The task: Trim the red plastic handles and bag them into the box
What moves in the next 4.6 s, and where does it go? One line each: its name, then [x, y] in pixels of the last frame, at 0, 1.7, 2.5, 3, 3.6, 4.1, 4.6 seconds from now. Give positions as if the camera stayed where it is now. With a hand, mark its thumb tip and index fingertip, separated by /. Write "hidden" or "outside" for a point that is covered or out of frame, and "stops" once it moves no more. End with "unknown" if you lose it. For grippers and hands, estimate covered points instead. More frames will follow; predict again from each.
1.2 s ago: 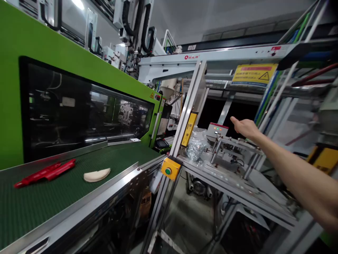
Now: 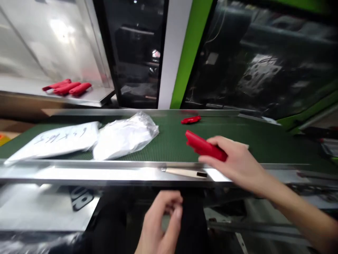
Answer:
red plastic handle: [206, 147] [137, 239] [130, 253] outside outside outside outside
cream-handled trimming knife: [184, 171] [170, 253] outside outside [162, 241] [165, 247] [171, 247]
right hand: [200, 156]/[202, 148] [163, 248]/[164, 228] outside outside/[174, 228] [171, 247]/[151, 236] outside/[150, 246] outside/[153, 249]

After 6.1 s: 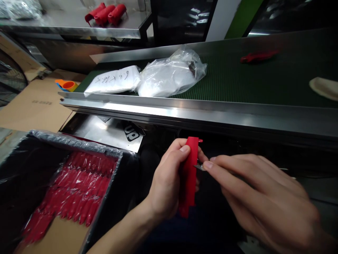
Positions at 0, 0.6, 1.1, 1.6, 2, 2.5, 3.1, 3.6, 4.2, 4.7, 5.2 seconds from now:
red plastic handle: [189, 176] [183, 164] [191, 170] [190, 181] [190, 179] [192, 186] [193, 190] [197, 194] [200, 199] [204, 187] [221, 189]
cream-handled trimming knife: [238, 169] [230, 196] [221, 170] [237, 141] [234, 152] [249, 150] [240, 159] [253, 156] [264, 158] [250, 171] [266, 171]
left hand: [188, 146]/[200, 154] [181, 134]/[193, 142] [189, 142]/[197, 150] [212, 166]/[198, 161] [211, 165]/[200, 161] [218, 174]/[205, 169] [210, 174]/[209, 166] [209, 172]/[215, 172] [208, 167]/[224, 179] [215, 170]/[217, 168] [236, 166]/[228, 166]
right hand: [226, 180]/[204, 169] [221, 207]/[197, 197] [193, 176]/[205, 139] [221, 147]/[222, 123] [225, 163]/[210, 147] [236, 161]/[225, 142] [228, 171]/[217, 157] [236, 169]/[224, 160] [242, 163]/[239, 151] [218, 159]/[217, 160] [237, 159]/[231, 155]

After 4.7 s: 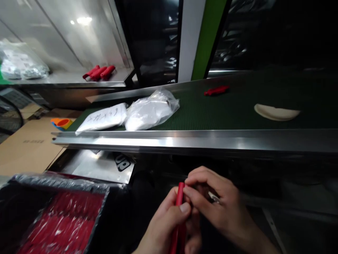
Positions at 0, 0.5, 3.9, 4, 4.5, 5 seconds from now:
red plastic handle: [178, 217] [189, 218] [202, 113] stops
red plastic handle: [217, 91] [217, 91] [179, 217] [170, 233] [165, 244] [163, 246]
cream-handled trimming knife: [212, 196] [228, 193] [233, 197] [218, 204] [204, 198] [200, 200]
left hand: [186, 199]/[193, 195] [204, 191]/[201, 192] [186, 209]/[184, 196] [182, 208]/[183, 199] [177, 214]/[178, 206] [164, 206]/[175, 208]
right hand: [188, 187]/[186, 188] [205, 184]/[199, 181] [220, 194]/[210, 177] [207, 201]/[194, 183] [197, 208]/[181, 196] [194, 212]/[177, 200]

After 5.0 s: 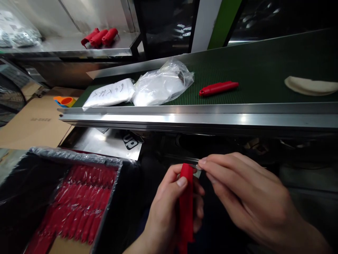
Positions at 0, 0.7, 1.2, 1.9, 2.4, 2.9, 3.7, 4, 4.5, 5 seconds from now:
red plastic handle: [186, 207] [181, 197] [176, 180] [185, 197] [184, 201] [186, 201] [189, 206] [190, 207] [192, 218] [194, 227]
cream-handled trimming knife: [224, 168] [222, 183] [216, 199] [216, 169] [228, 167] [233, 169] [237, 170] [235, 172] [244, 167] [249, 167]
left hand: [184, 174]/[195, 176] [176, 165]/[187, 165] [172, 151]/[183, 150] [177, 164]/[190, 167] [203, 181]/[191, 173] [205, 184]/[190, 173] [199, 188]/[204, 179] [201, 193]/[204, 182] [193, 179]/[227, 191] [201, 183]/[243, 212]
right hand: [216, 180]/[200, 168] [212, 192]/[195, 180] [212, 210]/[190, 199] [187, 176]/[192, 153] [221, 180]/[208, 167] [221, 180]/[208, 167] [225, 185]/[211, 172] [223, 184]/[210, 172] [233, 183]/[221, 175] [235, 185]/[220, 180]

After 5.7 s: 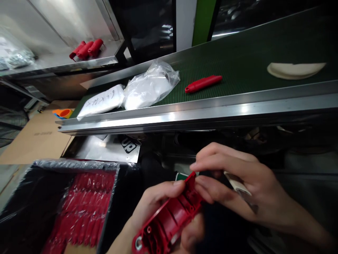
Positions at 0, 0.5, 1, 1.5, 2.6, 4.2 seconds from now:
red plastic handle: [169, 217] [167, 188] [167, 177] [165, 168] [153, 161] hidden
cream-handled trimming knife: [239, 189] [211, 166] [219, 185] [200, 198] [198, 183] [204, 98]
left hand: [189, 177]/[210, 209] [167, 154]/[195, 156] [159, 148]/[180, 142] [153, 143]/[168, 135] [141, 143]/[155, 135] unknown
right hand: [201, 182]/[192, 177] [205, 173]/[207, 149] [215, 191]/[199, 183] [196, 207]/[175, 200] [192, 193]/[168, 185] [149, 89]/[155, 97]

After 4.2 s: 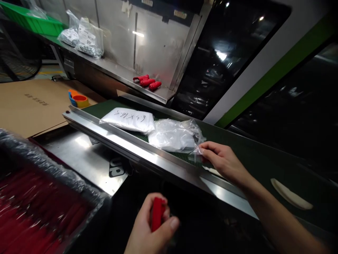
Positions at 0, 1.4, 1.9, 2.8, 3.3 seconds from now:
red plastic handle: hidden [180, 253] outside outside [165, 241]
small clear plastic bag: [195, 152] outside outside [171, 252] [160, 234]
right hand: [198, 149]/[195, 155] outside outside outside outside

